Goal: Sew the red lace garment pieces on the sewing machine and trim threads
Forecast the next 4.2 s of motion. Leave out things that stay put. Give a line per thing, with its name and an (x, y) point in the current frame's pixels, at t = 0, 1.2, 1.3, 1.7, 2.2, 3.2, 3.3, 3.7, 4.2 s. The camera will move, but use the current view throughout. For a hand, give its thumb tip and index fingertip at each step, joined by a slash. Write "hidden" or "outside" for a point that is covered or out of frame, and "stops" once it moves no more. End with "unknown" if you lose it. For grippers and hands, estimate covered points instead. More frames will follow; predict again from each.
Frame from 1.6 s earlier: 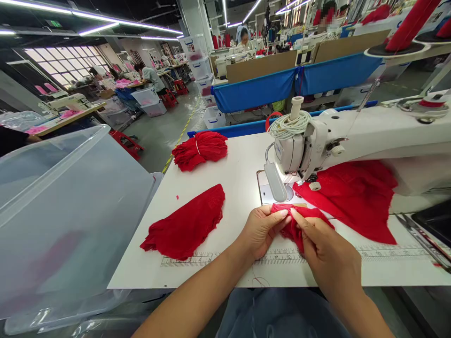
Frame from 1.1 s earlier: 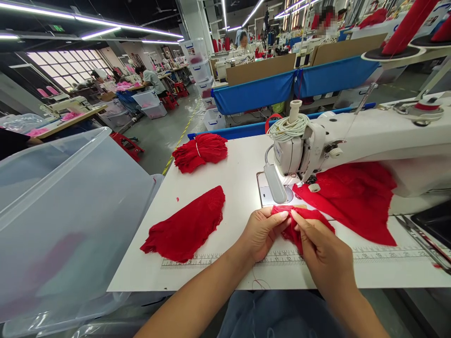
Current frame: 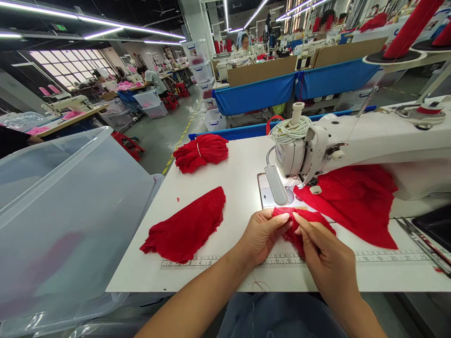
small red lace garment piece: (301, 226) (299, 224) (299, 223) (298, 223) (299, 223) (298, 223) (298, 223) (292, 235) (308, 253)
left hand: (294, 214)/(293, 216) (292, 215)/(291, 216) (292, 215)/(291, 216) (290, 215)/(290, 216) (289, 214)/(290, 217) (290, 215)/(292, 218) (292, 217)/(294, 217) (295, 227)/(290, 218) (305, 238)/(293, 242)
right hand: (307, 231)/(292, 215) (295, 228)/(289, 216) (295, 227)/(292, 215) (294, 228)/(289, 216) (300, 232)/(288, 215) (294, 227)/(291, 216) (294, 228)/(290, 217) (294, 224)/(292, 223) (359, 213)/(361, 221)

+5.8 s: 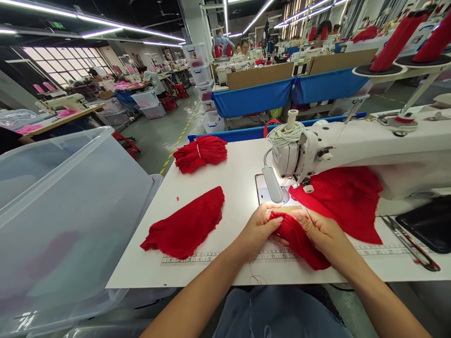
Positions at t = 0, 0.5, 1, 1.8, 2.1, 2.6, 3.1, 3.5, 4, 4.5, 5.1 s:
small red lace garment piece: (300, 238) (295, 238) (291, 241) (291, 244) (292, 238) (288, 233) (290, 229) (288, 230) (285, 232) (279, 233) (286, 228)
thin metal needle: (310, 218) (310, 224) (309, 232) (308, 220) (350, 234) (310, 235) (317, 231) (321, 227) (326, 224) hidden hidden
left hand: (289, 218)/(283, 208) (290, 228)/(279, 222) (293, 229)/(273, 221) (276, 228)/(269, 227) (268, 227)/(268, 230) (266, 226)/(270, 235) (262, 225)/(262, 228) (264, 221)/(265, 232) (262, 216)/(259, 229) (268, 217)/(275, 216) (263, 218)/(265, 222)
right hand: (295, 216)/(290, 222) (300, 222)/(297, 228) (307, 230)/(299, 228) (312, 220)/(304, 222) (328, 226)/(320, 233) (305, 229)/(303, 238) (292, 267)/(290, 292) (305, 221)/(301, 209) (308, 214)/(301, 210) (284, 227)/(288, 220) (278, 241)/(271, 243)

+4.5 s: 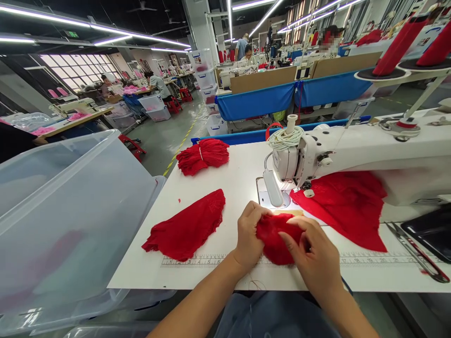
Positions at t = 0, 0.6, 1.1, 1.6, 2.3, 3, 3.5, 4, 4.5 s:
small red lace garment piece: (278, 237) (286, 232) (278, 238) (290, 242) (284, 227) (286, 235) (280, 235) (282, 240) (283, 248)
thin metal needle: hidden hidden hidden hidden (343, 234) outside hidden hidden hidden
left hand: (268, 220)/(275, 220) (262, 222)/(265, 225) (271, 221)/(277, 215) (291, 239)/(284, 236) (267, 211)/(267, 209) (277, 216)/(277, 218) (272, 220)/(279, 221) (277, 223)/(280, 222) (282, 234)/(280, 225)
right hand: (284, 231)/(288, 224) (277, 245)/(270, 247) (293, 231)/(292, 229) (316, 233)/(308, 227) (350, 252)/(343, 234) outside outside (449, 186)/outside (430, 232)/(411, 214)

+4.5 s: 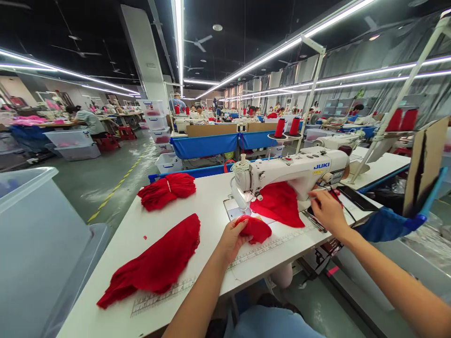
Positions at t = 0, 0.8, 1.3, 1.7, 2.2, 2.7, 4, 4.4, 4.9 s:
left hand: (252, 218)/(250, 218) (244, 218)/(244, 218) (246, 215)/(247, 220) (254, 214)/(258, 219) (255, 212)/(255, 217) (253, 212)/(254, 219) (242, 208)/(240, 217) (246, 210)/(245, 219) (239, 204)/(238, 216)
right hand: (310, 200)/(304, 196) (252, 218)/(253, 216) (254, 228)/(250, 226) (257, 226)/(253, 219) (257, 220)/(252, 216) (257, 221)/(253, 222) (260, 224)/(258, 219) (253, 225)/(251, 224) (252, 224)/(252, 235)

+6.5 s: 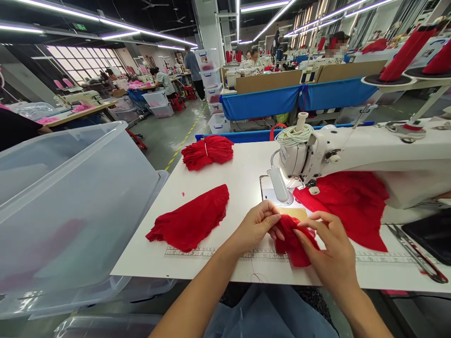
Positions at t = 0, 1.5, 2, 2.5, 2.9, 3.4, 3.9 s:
small red lace garment piece: (295, 240) (298, 254) (302, 255) (301, 251) (298, 252) stops
metal thread snips and tweezers: (416, 253) (416, 253) (416, 253) (338, 248) (310, 237) (355, 239) (408, 243)
left hand: (288, 213)/(278, 218) (292, 228)/(299, 228) (286, 218)/(287, 225) (285, 218)/(288, 224) (284, 220)/(289, 225) (221, 314)/(217, 335) (267, 257)/(270, 250)
right hand: (301, 227)/(299, 225) (303, 224)/(300, 233) (409, 252)/(417, 258) (348, 264)/(335, 240) (317, 246)/(307, 229) unknown

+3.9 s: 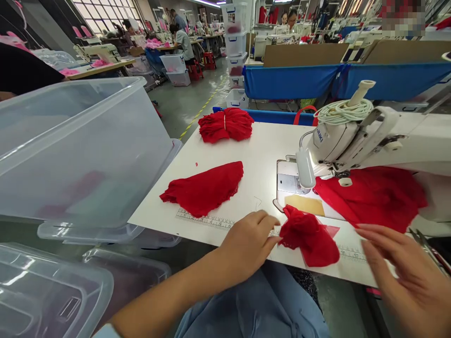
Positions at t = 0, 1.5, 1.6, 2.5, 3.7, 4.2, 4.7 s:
small red lace garment piece: (309, 237) (298, 204) (298, 203) (304, 209) (310, 216) (303, 212) (303, 216)
left hand: (278, 237)/(282, 231) (290, 178)/(295, 181) (290, 178)/(295, 181) (313, 195)/(301, 194) (304, 194)/(302, 199) (303, 196)/(301, 200) (308, 194)/(306, 203)
right hand: (351, 240)/(342, 229) (324, 197)/(316, 202) (322, 196)/(315, 201) (327, 203)/(323, 198) (333, 218)/(324, 216) (326, 209)/(320, 207) (319, 212)/(321, 211)

